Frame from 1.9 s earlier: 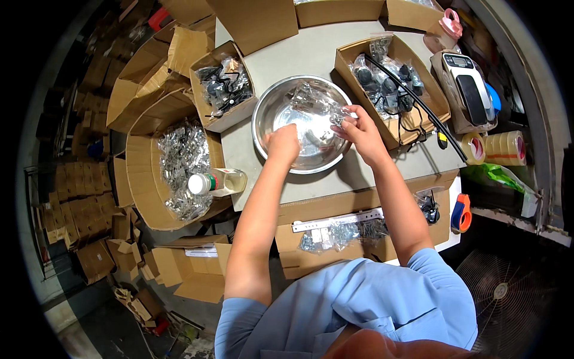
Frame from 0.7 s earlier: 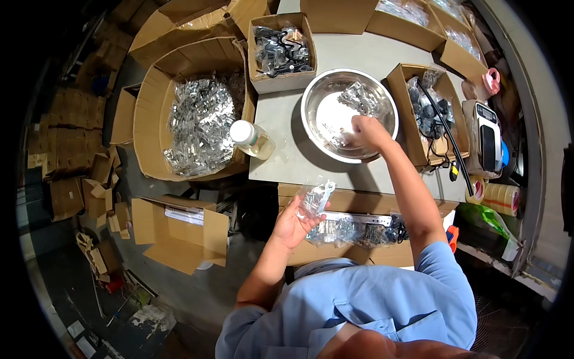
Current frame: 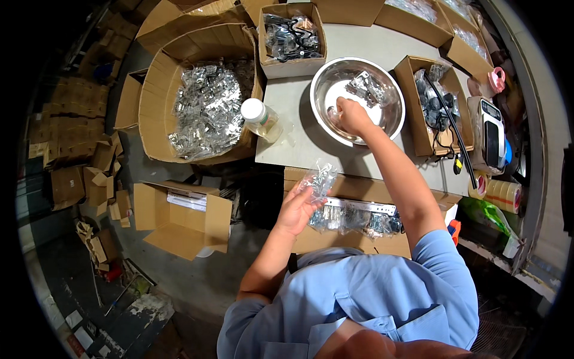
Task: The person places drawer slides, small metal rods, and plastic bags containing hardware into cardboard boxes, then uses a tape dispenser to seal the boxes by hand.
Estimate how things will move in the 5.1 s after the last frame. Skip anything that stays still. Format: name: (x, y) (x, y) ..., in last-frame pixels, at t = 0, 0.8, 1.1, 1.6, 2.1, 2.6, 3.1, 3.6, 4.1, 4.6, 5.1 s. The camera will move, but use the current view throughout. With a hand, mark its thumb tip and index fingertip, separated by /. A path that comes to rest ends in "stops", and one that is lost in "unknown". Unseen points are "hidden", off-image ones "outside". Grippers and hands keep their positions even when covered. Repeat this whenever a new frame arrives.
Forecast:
clear bag of screws: (318, 182) (354, 223) (356, 227) (356, 227) hidden hidden hidden hidden hidden hidden hidden
small clear hardware bag: (335, 116) (375, 220) (373, 220) (373, 220) (373, 220) (373, 220) (373, 220) hidden hidden hidden hidden
clear bag of metal brackets: (369, 89) (369, 89) (369, 89) (369, 89) (361, 86) (360, 102) (406, 190) (355, 213) (383, 203) (394, 218) (370, 218)
left hand: (304, 184)/(316, 176) (353, 213)/(351, 205) (348, 212)/(345, 194) (328, 258)/(351, 233) (326, 252)/(354, 233) (335, 252)/(350, 233) (335, 251)/(343, 233) (330, 250)/(342, 217) (331, 251)/(343, 223) (332, 253)/(340, 236) (342, 251)/(358, 224)
right hand: (343, 114)/(340, 109) (381, 215)/(380, 209) (383, 213)/(390, 207) (397, 160)/(409, 148) (370, 105)/(379, 79) (378, 106)/(377, 105) (408, 186)/(410, 175) (369, 206)/(365, 199) (392, 199)/(394, 193) (404, 202)/(406, 199) (376, 211)/(376, 204)

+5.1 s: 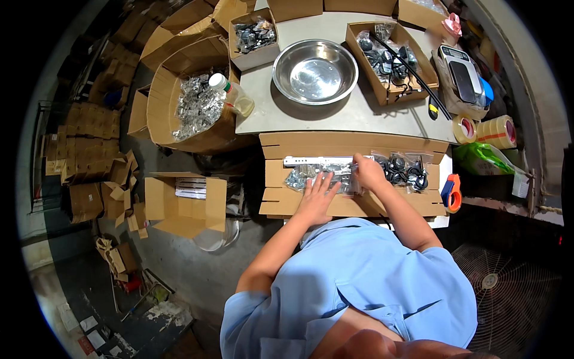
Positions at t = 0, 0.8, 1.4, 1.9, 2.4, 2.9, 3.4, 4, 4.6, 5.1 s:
orange and blue tape dispenser: (451, 193) (451, 193) (451, 193) (451, 193) (463, 177) (418, 197) (405, 226) (329, 170) (326, 211) (376, 173)
clear bag of metal brackets: (352, 178) (363, 178) hidden hidden hidden hidden hidden hidden hidden hidden
left hand: (328, 214)/(339, 183) (349, 194)/(347, 153) (352, 184)/(351, 158) (363, 197)/(374, 173) (393, 197)/(403, 178) (394, 198)/(401, 180) (412, 194)/(415, 177) (305, 192)/(313, 173) (315, 193)/(321, 171) (325, 186)/(330, 168)
right hand: (357, 170)/(357, 163) (381, 202)/(387, 161) (372, 180)/(379, 164) (424, 198)/(436, 170) (456, 189)/(469, 177) (419, 192)/(419, 185) (409, 219)/(409, 213) (327, 167)/(329, 161) (331, 197)/(334, 196) (350, 179)/(350, 162)

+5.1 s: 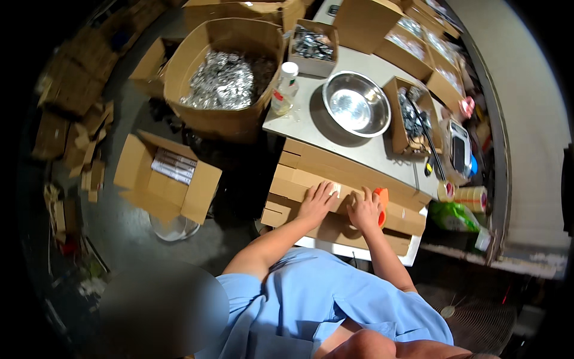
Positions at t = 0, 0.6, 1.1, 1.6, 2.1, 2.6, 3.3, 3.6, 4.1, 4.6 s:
long cardboard box: (348, 199) (337, 204) (338, 202) (351, 203) (345, 207) (351, 207) (358, 210) (362, 212) (366, 227) (355, 226)
orange and blue tape dispenser: (379, 207) (369, 230) (369, 230) (371, 208) (304, 200) (332, 206) (405, 224) (409, 225) (356, 236) (356, 236)
left hand: (324, 207)/(334, 192) (301, 192)/(283, 190) (296, 189)/(290, 191) (299, 189)/(294, 191) (276, 180)/(288, 182) (286, 185)/(283, 188) (308, 195)/(294, 176) (357, 227)/(377, 203) (387, 231)/(396, 216) (383, 237)/(382, 226)
right hand: (351, 207)/(357, 192) (290, 188)/(287, 184) (289, 177)/(290, 167) (354, 225)/(362, 216) (321, 211)/(316, 192) (347, 215)/(334, 197) (410, 236)/(399, 220) (416, 225)/(422, 209) (380, 239)/(398, 240) (371, 237)/(376, 237)

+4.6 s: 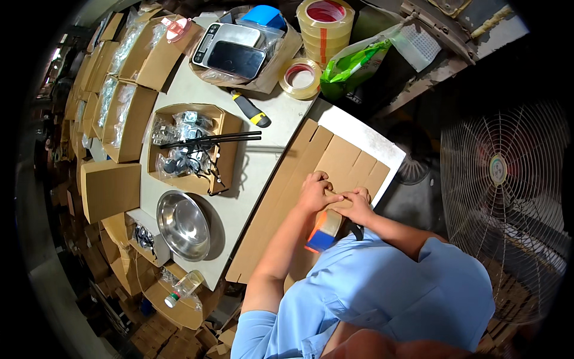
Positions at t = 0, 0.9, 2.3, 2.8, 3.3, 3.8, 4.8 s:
long cardboard box: (312, 237) (315, 243) (302, 245) (290, 291) outside outside hidden
orange and blue tape dispenser: (324, 231) (337, 212) (362, 166) stops
left hand: (340, 199)/(329, 189) (335, 187)/(334, 193) (265, 294)/(262, 298) (280, 337)/(277, 329) outside outside (319, 303)/(302, 301)
right hand: (336, 210)/(343, 195) (344, 208)/(343, 197) (326, 168)/(328, 161) (300, 212)/(297, 207) (318, 345)/(307, 345) outside (312, 226)/(304, 217)

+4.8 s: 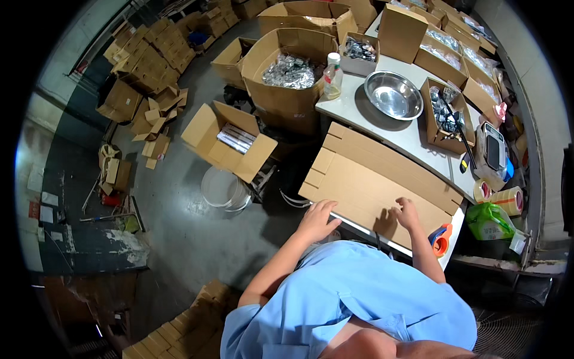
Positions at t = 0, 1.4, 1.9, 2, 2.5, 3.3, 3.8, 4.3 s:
bunch of black metal rods: hidden hidden (266, 190) (263, 189) (266, 196) (300, 161) (381, 182) (386, 194)
left hand: (339, 221)/(335, 203) (279, 189)/(273, 188) (264, 193)/(261, 190) (261, 193)/(258, 191) (260, 195)/(257, 195) (293, 186)/(296, 188) (324, 192)/(319, 184) (250, 158)/(247, 160)
right hand: (393, 208)/(398, 200) (361, 191)/(366, 181) (346, 182)/(348, 170) (302, 187)/(303, 176) (273, 193)/(267, 193) (322, 186)/(328, 187) (398, 197)/(402, 183) (402, 206)/(416, 198)

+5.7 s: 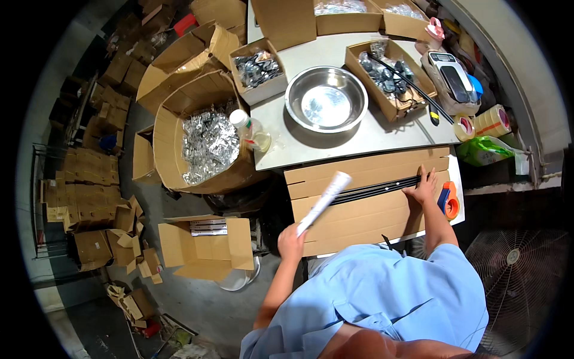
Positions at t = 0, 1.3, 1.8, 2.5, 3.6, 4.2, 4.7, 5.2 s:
steel bowl: (326, 100) (325, 82) (324, 77) (324, 77) (324, 77) hidden hidden (317, 76)
bunch of black metal rods: (375, 189) (387, 188) (387, 188) (387, 188) (387, 188) (387, 188) hidden hidden
white drawer slide: (323, 203) (346, 184) stops
bunch of black curved handles: (258, 65) (258, 65) (261, 67) (372, 167) (298, 189) (304, 182) (301, 142) (298, 109)
small cardboard box of bagged hardware: (257, 71) (257, 71) (257, 71) (257, 71) (258, 67) (269, 38) (375, 120) (380, 153)
left hand: (306, 232)/(299, 224) (291, 97)/(282, 92) (266, 75)/(261, 76) (375, 179)/(378, 174) (307, 191)/(313, 190) (313, 183)/(317, 180) (340, 105)/(350, 101) (307, 106)/(308, 107)
right hand: (405, 192)/(423, 165) (352, 110)/(350, 99) (340, 117)/(346, 101) (376, 156)/(362, 164) (267, 80)/(264, 85) (321, 61)/(310, 68) (422, 160)/(419, 160) (410, 178)/(406, 179)

